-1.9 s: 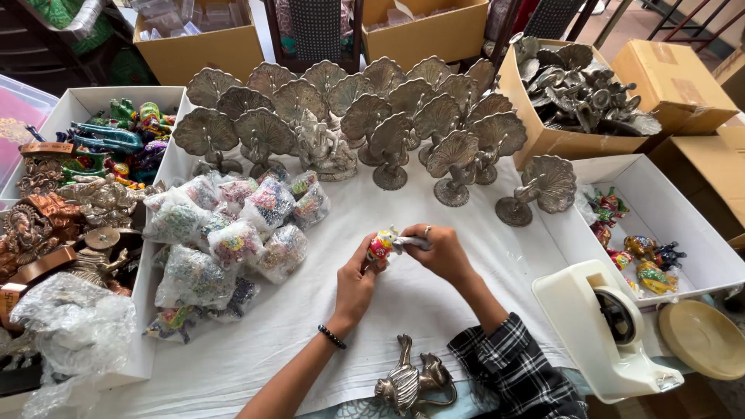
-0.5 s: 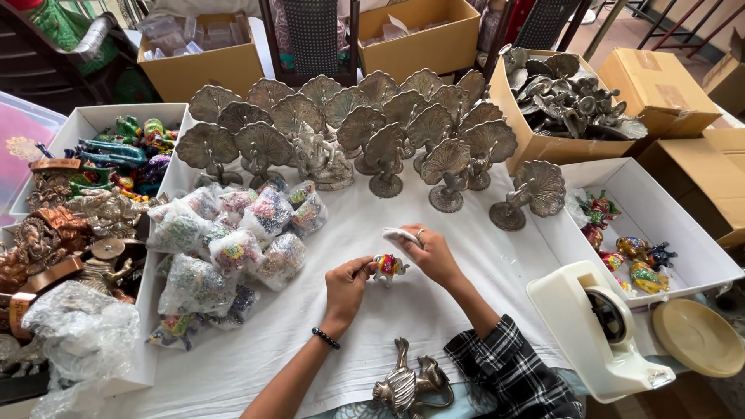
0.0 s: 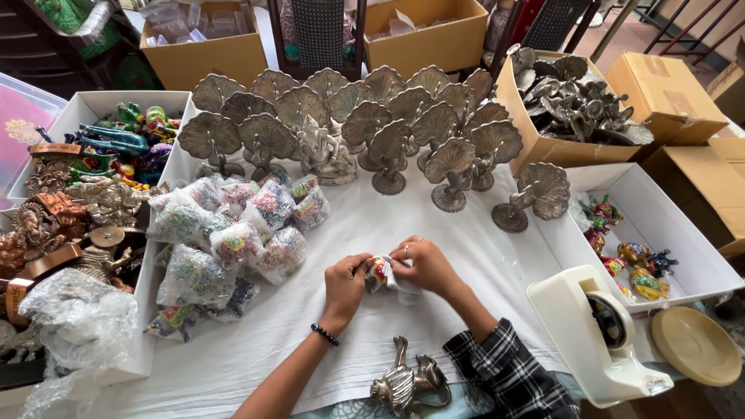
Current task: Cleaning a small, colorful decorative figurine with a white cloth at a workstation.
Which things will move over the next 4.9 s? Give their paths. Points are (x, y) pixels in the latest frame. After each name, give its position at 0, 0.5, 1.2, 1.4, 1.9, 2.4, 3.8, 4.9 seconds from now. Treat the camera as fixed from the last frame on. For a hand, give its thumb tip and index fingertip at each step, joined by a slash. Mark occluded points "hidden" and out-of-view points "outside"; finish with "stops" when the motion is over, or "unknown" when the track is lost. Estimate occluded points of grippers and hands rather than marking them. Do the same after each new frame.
small colorful elephant figurine: (377, 271) (387, 265) (384, 266) (385, 268) (389, 276) (392, 275) (387, 269) (389, 269)
small white cloth: (397, 279) (383, 262) (416, 249) (418, 251) (412, 249) (410, 253) (388, 247) (405, 261)
left hand: (369, 258)/(369, 253) (375, 261)/(378, 250) (391, 275)/(365, 241) (390, 276)/(357, 226) (394, 284)/(368, 229) (395, 287)/(367, 226) (395, 280)/(387, 252) (395, 278)/(381, 248)
right hand: (393, 265)/(390, 259) (387, 272)/(376, 248) (412, 238)/(403, 228) (417, 231)/(410, 237) (411, 251)/(406, 244) (406, 264)/(400, 254) (400, 259)/(397, 251) (409, 261)/(393, 258)

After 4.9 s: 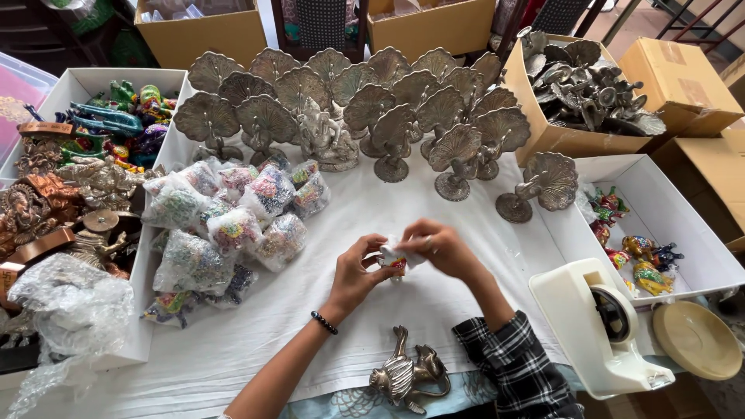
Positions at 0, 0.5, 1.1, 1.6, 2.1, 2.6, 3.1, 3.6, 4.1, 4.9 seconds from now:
small colorful elephant figurine: (392, 261) (390, 256) (387, 251) (386, 253) (388, 252) (388, 255) (381, 251) (377, 243) (370, 251) (387, 267)
small white cloth: (409, 253) (421, 250) (413, 252) (415, 254) (413, 251) (419, 242) (395, 236) (420, 225) (406, 241) (419, 250)
left hand: (398, 270)/(385, 239) (401, 266)/(389, 242) (389, 264)/(385, 242) (387, 266)/(383, 243) (389, 265)/(387, 243) (387, 267)/(389, 247) (387, 262)/(381, 237) (383, 252)/(373, 234) (387, 257)/(374, 225) (400, 283)/(392, 252)
right hand: (413, 253)/(397, 249) (410, 249)/(408, 237) (408, 252)/(407, 247) (412, 250)/(409, 241) (411, 246)/(410, 242) (423, 228)/(421, 219) (400, 254)/(390, 244) (432, 220)/(427, 213) (416, 234)/(410, 222) (436, 231)/(412, 229)

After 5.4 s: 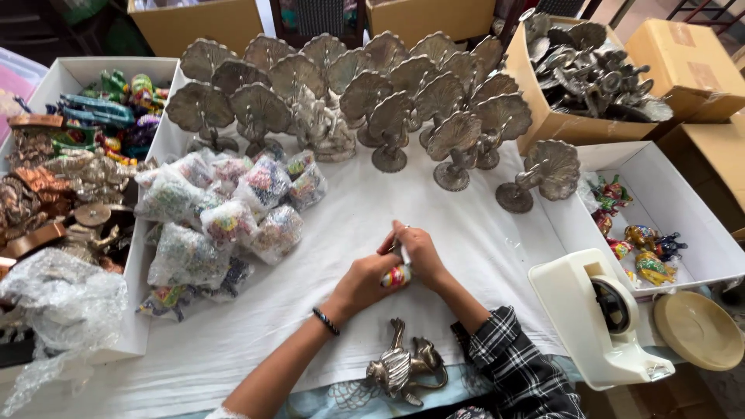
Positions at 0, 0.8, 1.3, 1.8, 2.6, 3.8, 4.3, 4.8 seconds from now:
small colorful elephant figurine: (396, 276) (399, 279) hidden hidden (411, 295) hidden hidden hidden
small white cloth: (402, 253) (406, 245) (385, 267) (387, 260) (400, 255) hidden hidden hidden
left hand: (404, 284)/(394, 268) (399, 280)/(400, 267) (389, 281)/(390, 266) (388, 280)/(387, 268) (407, 291)/(418, 280) (387, 277)/(389, 264) (394, 276)/(391, 267) (393, 280)/(390, 274)
right hand: (397, 224)/(385, 249) (412, 216)/(387, 237) (379, 241)/(362, 238) (392, 236)/(385, 205) (396, 227)/(394, 247) (368, 256)/(354, 239) (381, 242)/(362, 234) (383, 239)/(366, 231)

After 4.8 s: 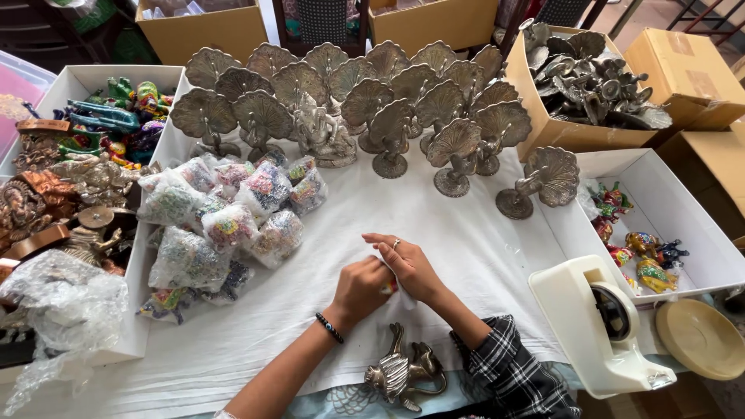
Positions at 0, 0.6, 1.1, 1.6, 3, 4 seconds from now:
small colorful elephant figurine: hidden (374, 278) (375, 281) (345, 243) (341, 242) (347, 245)
small white cloth: hidden (393, 264) (396, 274) (404, 257) (409, 258) (399, 266)
left hand: (392, 287)/(390, 281) (389, 280)/(381, 266) (386, 275)/(384, 260) (364, 238)/(351, 228) stops
right hand: (382, 246)/(365, 237) (388, 254)/(380, 229) (399, 261)/(405, 257) (427, 219)/(423, 220) (446, 259)/(445, 257) (398, 255)/(381, 234)

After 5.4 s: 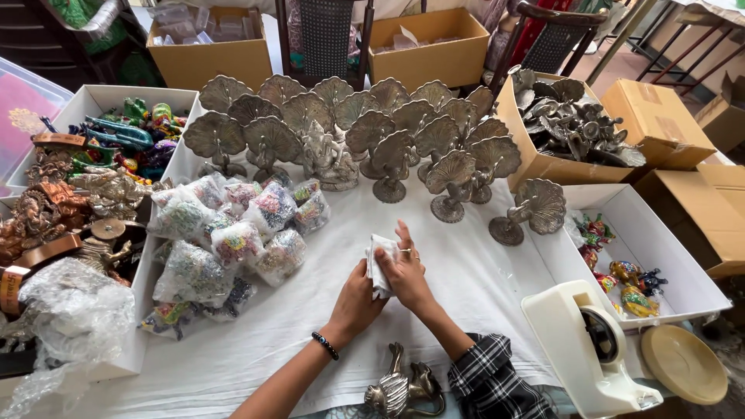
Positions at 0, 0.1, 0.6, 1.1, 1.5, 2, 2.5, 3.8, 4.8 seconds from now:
small colorful elephant figurine: hidden hidden (372, 261) hidden hidden hidden (383, 289) (370, 264) (372, 270)
small white cloth: (380, 265) (381, 264) (399, 263) (381, 278) (373, 291) (369, 286) (380, 273) (380, 273) (394, 245)
left hand: (387, 295)/(389, 275) (386, 293)/(385, 268) (367, 257)/(367, 244) (363, 253)/(393, 263) (367, 260)/(386, 263) (346, 251)/(385, 249) (356, 253)/(400, 259) (344, 250)/(380, 241) (353, 252)/(367, 244)
right hand: (380, 250)/(400, 223) (376, 254)/(393, 233) (406, 234)/(397, 227) (388, 246)/(382, 232) (368, 264)/(362, 250) (371, 263)/(373, 232) (385, 244)/(389, 211) (379, 251)/(387, 219) (392, 248)/(396, 235)

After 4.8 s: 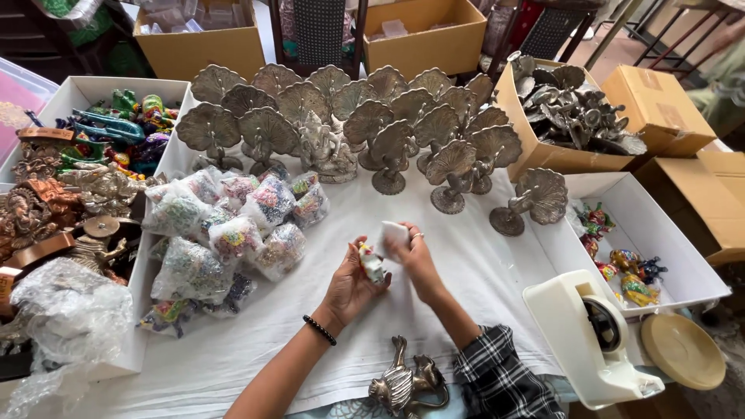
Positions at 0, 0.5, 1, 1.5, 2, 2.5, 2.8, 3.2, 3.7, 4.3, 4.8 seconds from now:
small colorful elephant figurine: (370, 263) (356, 263) (352, 239) (362, 247) (365, 252) (367, 258) (365, 258) (367, 257) (369, 255) (372, 253) (378, 246)
small white cloth: (392, 237) (393, 238) (366, 240) (379, 240) (371, 237) (374, 251) (398, 225) (370, 248) (363, 250) (385, 249) (386, 246)
left hand: (351, 245)/(365, 237) (332, 238)/(354, 243) (346, 238)/(364, 235) (361, 243)/(369, 238) (350, 239)/(379, 241) (356, 246)/(367, 236) (346, 242)/(357, 230) (345, 239)/(373, 242) (350, 240)/(370, 235) (356, 243)/(374, 239) (342, 239)/(374, 247)
right hand: (390, 240)/(394, 227) (403, 247)/(385, 244) (370, 263)/(363, 236) (381, 257)/(380, 230) (380, 252)/(368, 232) (372, 256)/(369, 240) (407, 233)/(414, 205) (379, 265)/(363, 235) (371, 268)/(354, 250) (375, 259)/(378, 235) (381, 255)/(377, 227)

